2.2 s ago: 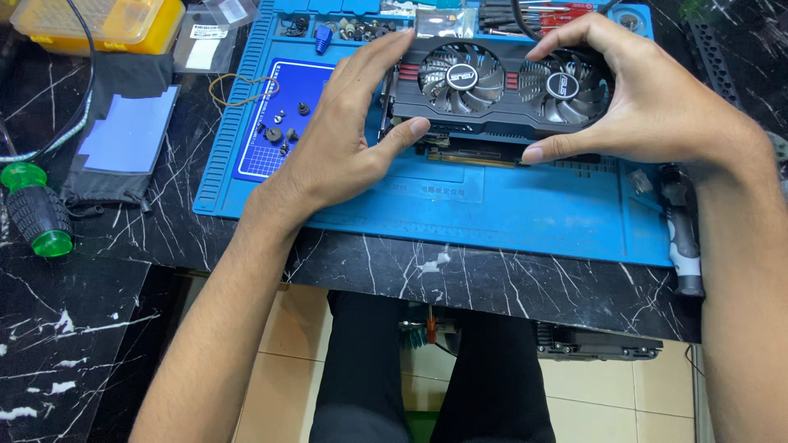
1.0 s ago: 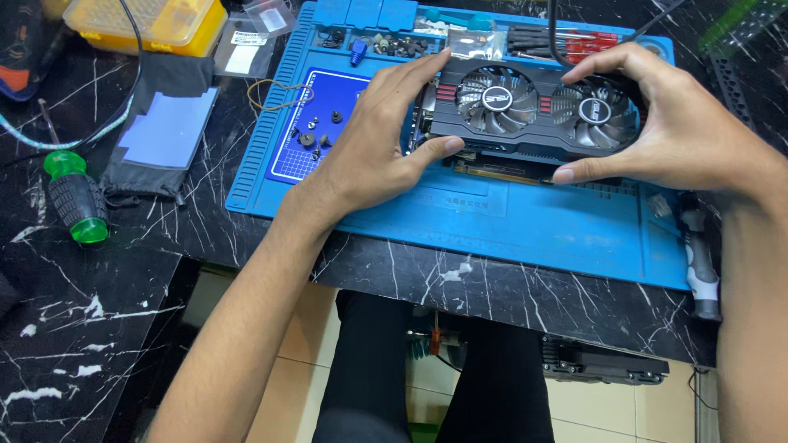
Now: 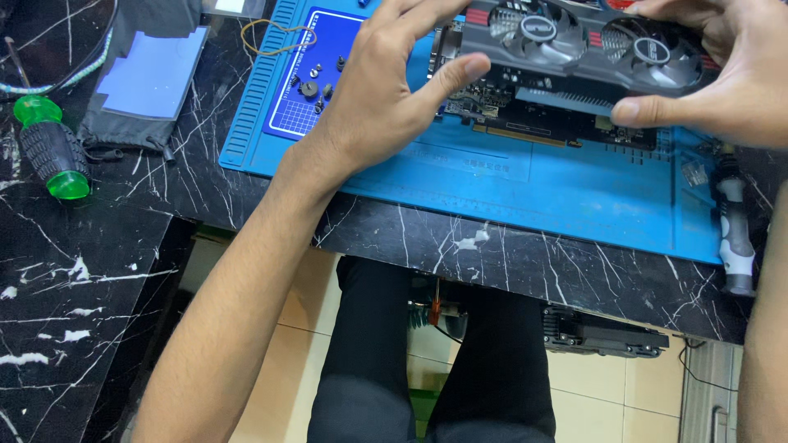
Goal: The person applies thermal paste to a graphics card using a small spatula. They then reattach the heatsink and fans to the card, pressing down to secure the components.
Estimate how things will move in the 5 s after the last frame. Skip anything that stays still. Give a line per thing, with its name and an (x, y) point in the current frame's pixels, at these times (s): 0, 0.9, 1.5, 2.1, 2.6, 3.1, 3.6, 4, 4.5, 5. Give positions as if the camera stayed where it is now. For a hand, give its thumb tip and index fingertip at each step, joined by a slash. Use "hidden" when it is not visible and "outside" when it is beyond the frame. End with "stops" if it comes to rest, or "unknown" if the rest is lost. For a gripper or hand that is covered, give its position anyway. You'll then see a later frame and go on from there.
black ASUS dual-fan heatsink cooler: (586, 49) (574, 70) (571, 71) (571, 71) (578, 70) (562, 70) (565, 69) (570, 67) (581, 62) (582, 58)
black graphics card circuit board: (552, 121) (552, 121) (552, 121) (552, 121) (552, 121) (535, 124) (540, 125) (547, 121) (553, 120) (557, 127)
left hand: (485, 66)/outside (480, 106)/(475, 4) (476, 103)/(482, 15) (477, 104)/(493, 34) (505, 106)/(490, 33) (489, 58)/(432, 61) (472, 64)/(437, 30) (499, 56)/(444, 40) (540, 22)/(482, 25) (509, 43)/(475, 37)
right hand: (623, 121)/(646, 14) (608, 148)/(632, 23) (604, 150)/(623, 29) (592, 150)/(607, 37) (696, 53)/(697, 9) (658, 104)/(657, 96) (666, 100)/(650, 96) (662, 98)/(642, 97) (661, 99)/(640, 99) (701, 77)/(682, 66)

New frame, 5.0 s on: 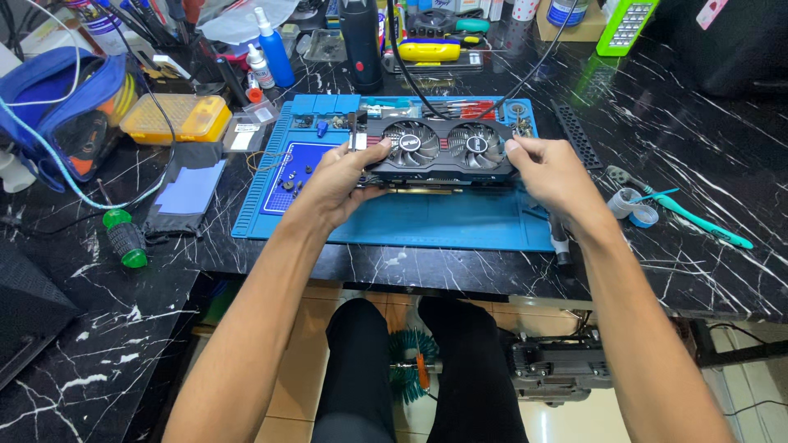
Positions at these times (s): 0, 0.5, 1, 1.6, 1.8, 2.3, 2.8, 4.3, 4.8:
black ASUS dual-fan heatsink cooler: (442, 148) (447, 162) (462, 158) (453, 191) (453, 234) (448, 225) (444, 217) (428, 206) hidden
black graphics card circuit board: (440, 186) (440, 202) (458, 106) (452, 157) (455, 185) (453, 202) (443, 181) (441, 172) (424, 217)
left hand: (392, 145)/(382, 145) (383, 159)/(382, 150) (386, 175)/(377, 125) (372, 182)/(370, 170) (376, 199)/(367, 196) (360, 229)/(362, 222) (377, 202)/(362, 194) (394, 233)/(331, 163) (349, 192)/(413, 180)
right hand: (508, 148)/(506, 144) (514, 176)/(516, 167) (545, 169)/(552, 133) (557, 181)/(552, 150) (553, 197)/(559, 180) (548, 205)/(553, 200) (511, 236)/(527, 162) (505, 195)/(483, 188) (468, 279)/(484, 236)

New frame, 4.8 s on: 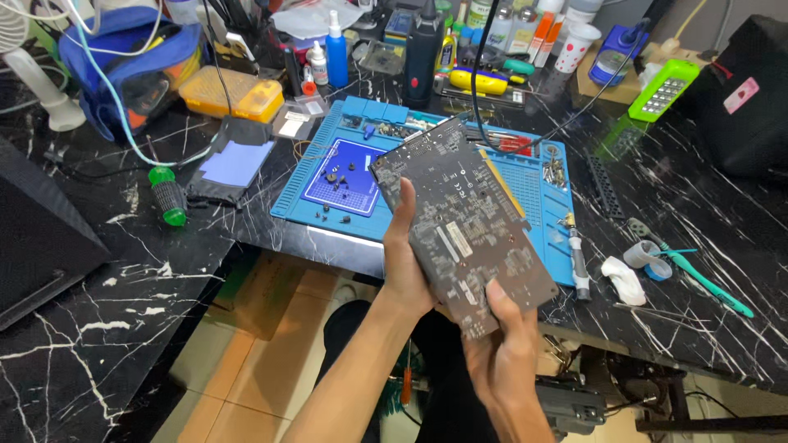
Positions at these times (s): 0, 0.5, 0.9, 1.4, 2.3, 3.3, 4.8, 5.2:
black ASUS dual-fan heatsink cooler: hidden hidden hidden hidden hidden (458, 251) (503, 228) (505, 214)
black graphics card circuit board: (464, 226) (456, 258) (446, 266) (437, 260) (424, 254) (449, 203) (495, 184) (508, 175)
left hand: (407, 189)/(460, 191) (404, 256)/(432, 218) (390, 277)/(406, 229) (388, 281)/(408, 232) (386, 247)/(411, 245) (427, 227)/(437, 192) (486, 230)/(476, 174) (414, 212)/(406, 195)
right hand: (497, 292)/(512, 256) (517, 348)/(544, 286) (511, 360)/(544, 295) (505, 348)/(520, 263) (477, 308)/(479, 275) (550, 243)/(507, 221) (608, 213)/(538, 213) (622, 218)/(511, 211)

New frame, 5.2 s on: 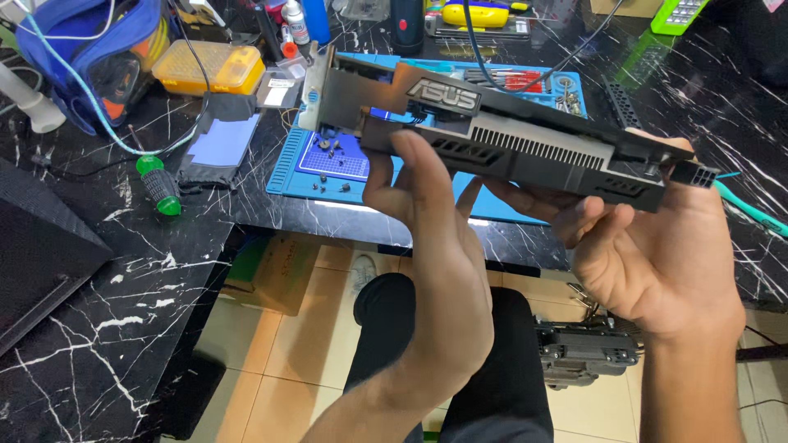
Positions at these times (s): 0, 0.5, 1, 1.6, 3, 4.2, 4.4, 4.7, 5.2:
black ASUS dual-fan heatsink cooler: (517, 154) (526, 215) (546, 240) (532, 215) (517, 199) (503, 217) (504, 216) (504, 219) (523, 204)
black graphics card circuit board: (517, 106) (515, 157) (528, 169) (519, 152) (508, 141) (494, 154) (496, 153) (496, 151) (527, 144)
left hand: (411, 162)/(402, 147) (415, 214)/(373, 217) (412, 227)/(394, 171) (443, 160)/(434, 118) (440, 126)/(455, 150) (466, 171)/(447, 137) (474, 167)/(384, 145) (474, 172)/(404, 137) (315, 178)/(434, 166)
right hand: (658, 139)/(524, 151) (645, 166)/(580, 188) (703, 175)/(610, 178) (698, 164)/(603, 170) (678, 152)/(597, 140) (627, 191)/(552, 179) (633, 190)/(556, 178) (629, 189)/(560, 175) (645, 179)/(589, 174)

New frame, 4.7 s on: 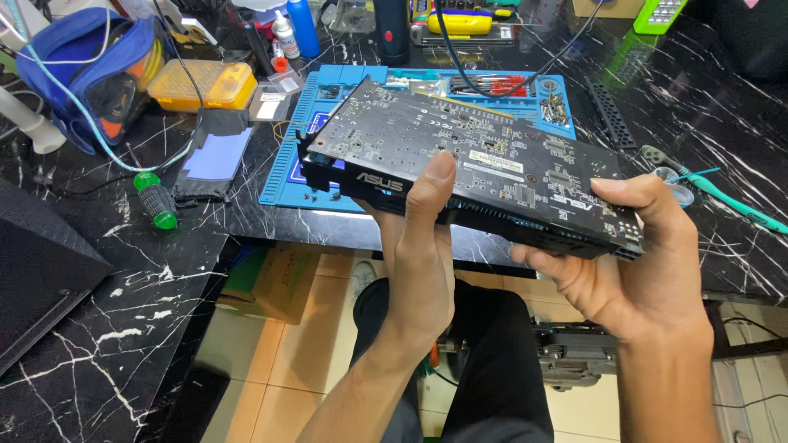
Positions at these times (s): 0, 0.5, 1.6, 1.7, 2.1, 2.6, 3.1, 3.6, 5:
black ASUS dual-fan heatsink cooler: (483, 223) (499, 208) (501, 132) (494, 136) (482, 147) (479, 159) (477, 165) stops
black graphics card circuit board: (474, 158) (504, 149) (492, 151) (486, 159) (472, 180) (470, 190) (464, 198) (467, 192) (467, 192)
left hand: (448, 179)/(385, 147) (296, 190)/(408, 175) (408, 159)/(421, 117) (386, 153)/(415, 122) (392, 162)/(411, 153) (376, 170)/(409, 158) (379, 171)/(404, 162) (366, 177)/(420, 142) (445, 205)/(445, 129)
right hand: (600, 190)/(538, 179) (617, 179)/(567, 176) (555, 178)/(530, 124) (544, 175)/(518, 129) (551, 175)/(497, 136) (574, 191)/(499, 145) (577, 186)/(492, 145) (561, 176)/(503, 138) (497, 211)/(482, 136)

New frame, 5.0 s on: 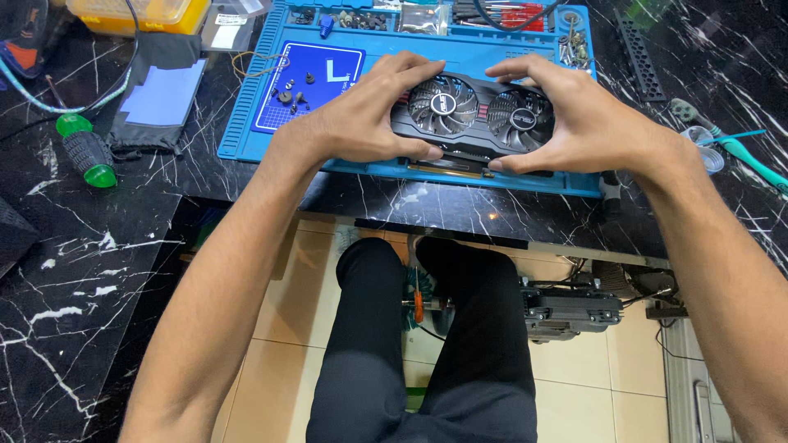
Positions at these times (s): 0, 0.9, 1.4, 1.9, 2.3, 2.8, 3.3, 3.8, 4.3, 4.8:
black ASUS dual-fan heatsink cooler: (480, 116) (484, 96) (485, 91) (476, 91) (500, 82) (501, 79) (477, 67) stops
left hand: (440, 164)/(444, 67) (445, 125)/(442, 40) (441, 104)/(436, 70) (442, 117)/(446, 50) (453, 126)/(470, 44) (474, 128)/(491, 38) (456, 99)/(480, 35) (446, 88)/(475, 47) stops
right hand: (501, 172)/(489, 78) (516, 140)/(496, 61) unknown

